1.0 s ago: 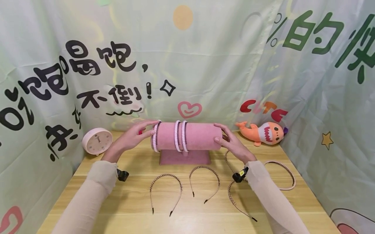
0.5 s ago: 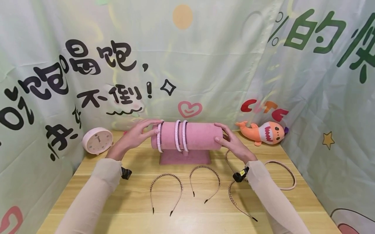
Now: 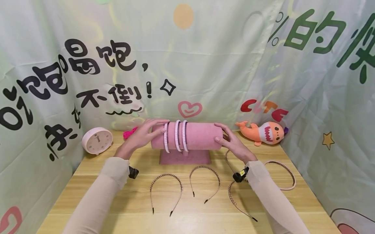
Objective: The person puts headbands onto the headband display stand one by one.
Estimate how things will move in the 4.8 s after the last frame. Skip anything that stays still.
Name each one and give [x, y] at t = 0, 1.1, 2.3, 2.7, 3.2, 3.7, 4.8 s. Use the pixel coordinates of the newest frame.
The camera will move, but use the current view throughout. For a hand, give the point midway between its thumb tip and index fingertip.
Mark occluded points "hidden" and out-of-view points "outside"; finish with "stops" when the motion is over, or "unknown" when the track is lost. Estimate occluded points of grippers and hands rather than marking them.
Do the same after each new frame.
thin pink braided headband: [166, 174] [166, 174] [166, 174] [166, 174] [166, 173] [165, 173] [154, 170]
left hand: [169, 126] [173, 124] [154, 155] [162, 168] [168, 178] [168, 178] [157, 174]

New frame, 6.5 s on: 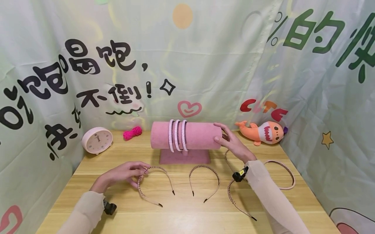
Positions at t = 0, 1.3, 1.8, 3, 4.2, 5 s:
thin pink braided headband: [144, 171] [127, 151] [130, 137] [149, 133] [153, 135] [161, 135]
left hand: [149, 171] [132, 150] [135, 137] [150, 127] [157, 126] [166, 126]

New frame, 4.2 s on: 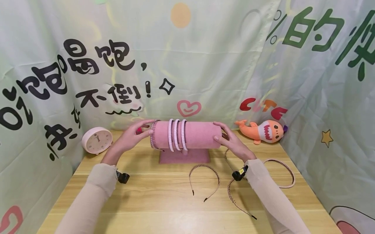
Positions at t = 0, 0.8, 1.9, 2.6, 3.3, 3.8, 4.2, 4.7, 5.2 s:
thin pink braided headband: [152, 135] [161, 135] stops
left hand: [156, 126] [165, 126] [167, 124] [163, 127] stops
right hand: [218, 130] [218, 130] [218, 129] [218, 129] [223, 138] [222, 160] [216, 169] stops

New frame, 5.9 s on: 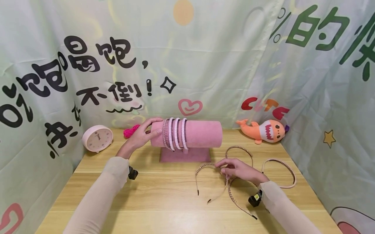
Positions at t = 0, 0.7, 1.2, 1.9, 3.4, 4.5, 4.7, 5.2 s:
thin pink braided headband: [218, 166] [221, 167] [227, 166] [237, 153] [229, 132] [223, 133] stops
right hand: [222, 169] [226, 171] [230, 169] [240, 156] [232, 130] [226, 127] stops

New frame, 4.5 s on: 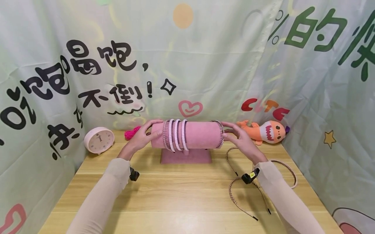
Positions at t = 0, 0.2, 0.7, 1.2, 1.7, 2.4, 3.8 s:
thin pink braided headband: [223, 134] [223, 134] [220, 134] [213, 134] [207, 134] [200, 134] [198, 135]
right hand: [225, 128] [225, 128] [223, 128] [217, 127] [210, 127] [201, 126] [220, 122]

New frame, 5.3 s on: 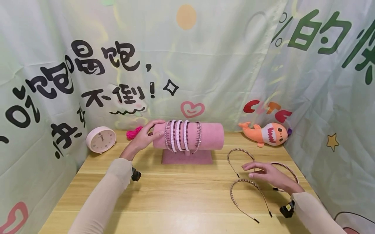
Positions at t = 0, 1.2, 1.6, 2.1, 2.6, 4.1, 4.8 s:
thin pink braided headband: [241, 180] [241, 180] [241, 179] [241, 177] [241, 176] [240, 172] [243, 167]
right hand: [251, 172] [246, 186] [247, 183] [248, 181] [247, 179] [247, 175] [249, 170]

